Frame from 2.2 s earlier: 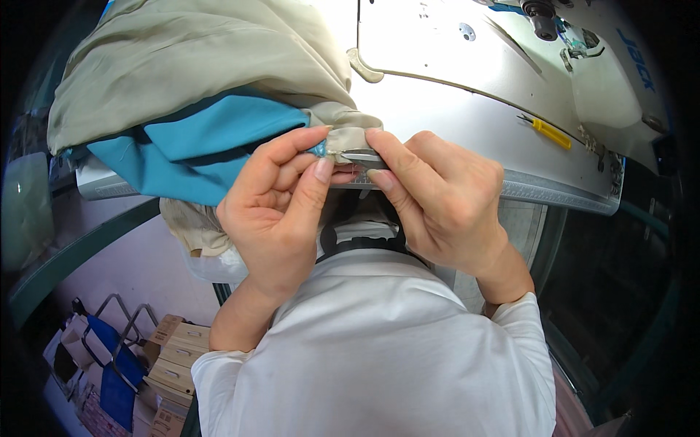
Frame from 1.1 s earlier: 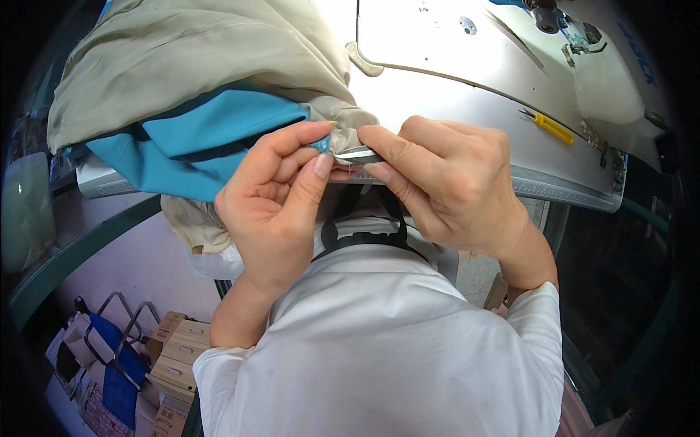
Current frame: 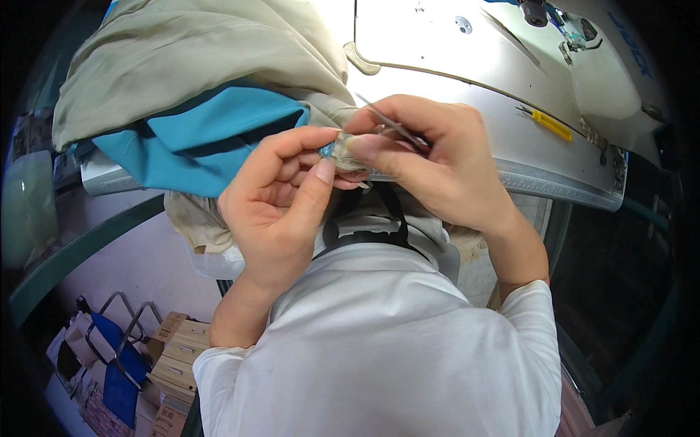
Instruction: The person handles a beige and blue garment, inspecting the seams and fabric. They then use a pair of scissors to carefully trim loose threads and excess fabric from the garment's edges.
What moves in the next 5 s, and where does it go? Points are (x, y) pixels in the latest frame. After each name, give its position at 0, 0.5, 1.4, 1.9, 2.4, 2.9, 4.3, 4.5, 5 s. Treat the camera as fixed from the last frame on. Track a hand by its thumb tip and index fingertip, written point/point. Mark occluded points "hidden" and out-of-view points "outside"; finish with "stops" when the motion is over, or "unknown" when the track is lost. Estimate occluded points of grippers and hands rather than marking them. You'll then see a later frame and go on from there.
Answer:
dark metal thread snips: (398, 128) (390, 124) (367, 150) (361, 146) (360, 148) (363, 148) (386, 139) (433, 154) (399, 146)
left hand: (327, 163)/(325, 128) (324, 167)/(313, 129) (318, 164)/(315, 131) (316, 161)/(318, 132) (315, 160)/(320, 133) (313, 159)/(318, 128) (322, 157)/(330, 134) (321, 159)/(327, 134) (330, 161)/(335, 137)
right hand: (375, 148)/(369, 134) (367, 146)/(371, 145) (383, 171)/(371, 120) (379, 159)/(372, 126) (380, 161)/(371, 130) (385, 159)/(371, 124) (382, 165)/(382, 123) (387, 164)/(389, 137) (360, 165)/(367, 148)

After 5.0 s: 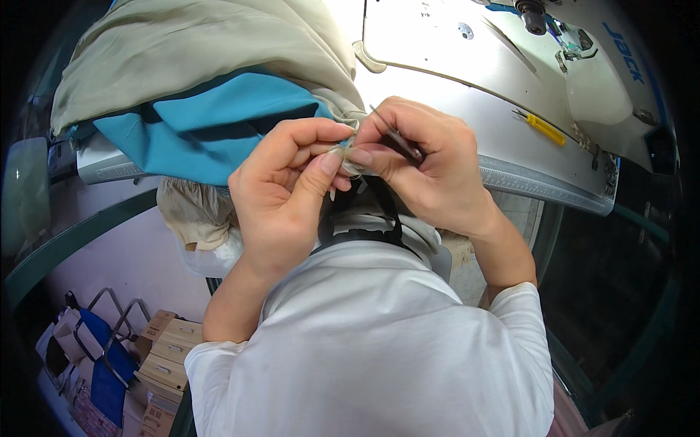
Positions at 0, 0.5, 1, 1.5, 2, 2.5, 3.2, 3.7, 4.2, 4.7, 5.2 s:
dark metal thread snips: (401, 141) (415, 143) (438, 142) (423, 154) (411, 167) (434, 146) (420, 162) (379, 139) stops
left hand: (335, 152)/(340, 130) (334, 152)/(332, 128) (343, 153)/(331, 124) (331, 146)/(320, 121) (333, 149)/(321, 126) (316, 149)/(322, 129) (328, 147)/(322, 131) stops
right hand: (363, 158)/(370, 142) (364, 152)/(375, 142) (398, 120)/(416, 114) (379, 146)/(370, 136) (370, 161)/(371, 147) (377, 146)/(379, 131) (373, 164)/(381, 122) (381, 156)/(380, 117) unknown

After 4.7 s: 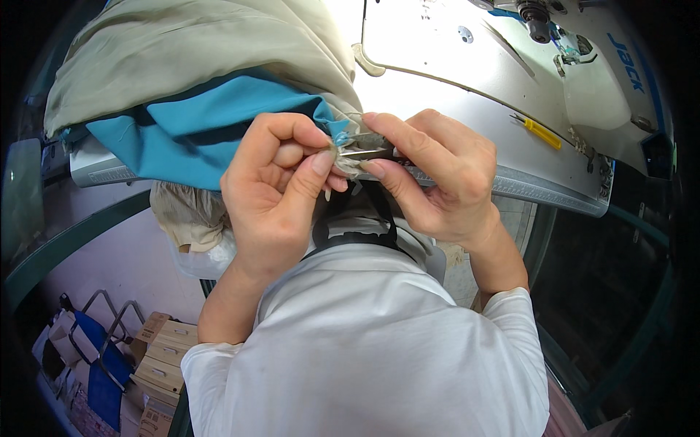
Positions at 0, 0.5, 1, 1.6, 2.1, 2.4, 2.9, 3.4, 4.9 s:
dark metal thread snips: (375, 147) (379, 149) (380, 146) (401, 140) (385, 135) (391, 134) (428, 167) (415, 191) (420, 168)
left hand: (326, 153)/(318, 137) (326, 153)/(319, 137) (331, 154)/(321, 136) (330, 153)/(324, 136) (308, 156)/(304, 141) (305, 157)/(311, 138) (315, 156)/(315, 132) (324, 152)/(325, 131) (348, 160)/(345, 145)
right hand: (376, 163)/(376, 128) (382, 162)/(383, 127) (382, 160)/(383, 127) (385, 159)/(390, 122) (345, 150)/(353, 149) (350, 150)/(352, 149) (380, 155)/(380, 141) (389, 168)/(377, 150) (372, 142)/(401, 141)

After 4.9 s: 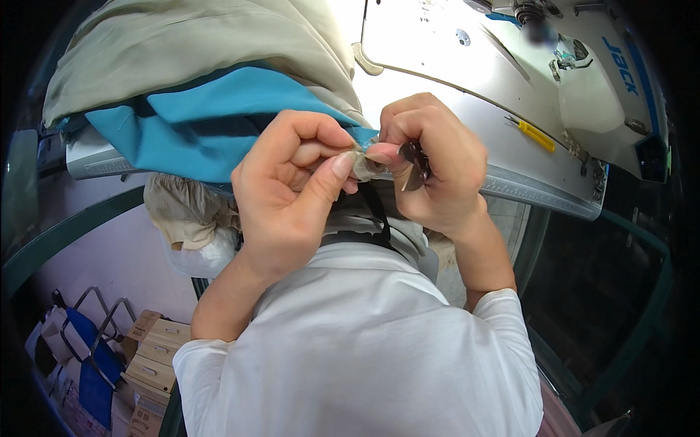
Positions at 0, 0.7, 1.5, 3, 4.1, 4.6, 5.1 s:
beige and blue garment: (207, 80) (201, 80) (203, 79) (199, 93) (206, 92) stops
dark metal thread snips: (416, 164) (444, 157) (408, 145) (396, 116) (418, 137) (426, 119) (404, 134)
left hand: (346, 154)/(343, 140) (339, 146)/(334, 132) (333, 147)/(325, 127) (315, 151)/(329, 148) (330, 140)/(337, 144) (331, 144)/(334, 149) (342, 150)/(347, 159)
right hand: (369, 138)/(398, 138) (382, 124)/(410, 133) (365, 152)/(371, 138) (353, 139)/(357, 149) (367, 152)/(376, 146) (378, 135)/(378, 134) (370, 155)/(370, 152)

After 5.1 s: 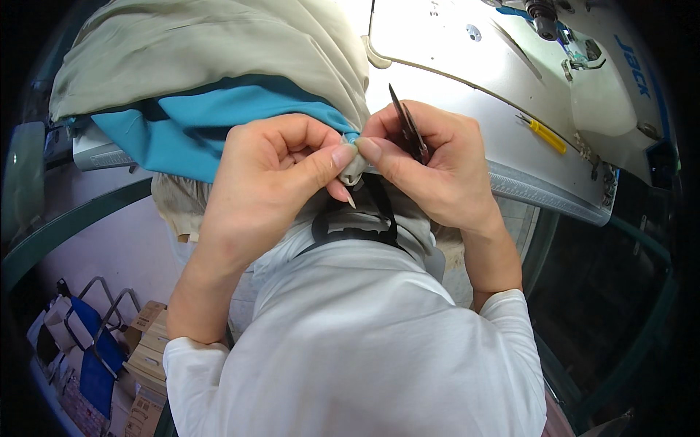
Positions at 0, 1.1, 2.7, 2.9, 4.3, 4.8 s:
beige and blue garment: (212, 86) (219, 81) (228, 78) stops
dark metal thread snips: (410, 130) (416, 150) (400, 148) (399, 148) (433, 172) (447, 181)
left hand: (345, 145)/(350, 154) (351, 136)/(362, 149) (351, 136)/(367, 147) (353, 136)/(369, 148) (368, 142)/(377, 155) (365, 141)/(374, 153)
right hand: (375, 151)/(375, 147) (385, 158)/(384, 150) (402, 161)/(402, 120) (402, 161)/(402, 121) (381, 160)/(401, 148) (391, 160)/(408, 157)

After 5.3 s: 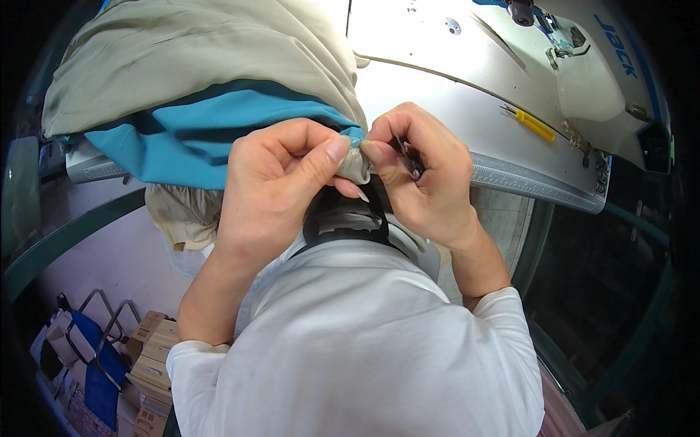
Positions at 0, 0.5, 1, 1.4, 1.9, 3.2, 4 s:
dark metal thread snips: (407, 156) (416, 162) (413, 150) (404, 147) (395, 143) hidden (381, 145)
right hand: (366, 151)/(379, 145) (373, 154)/(377, 155) (368, 152)/(369, 144) (363, 152)/(362, 143) (361, 149)/(361, 142) unknown

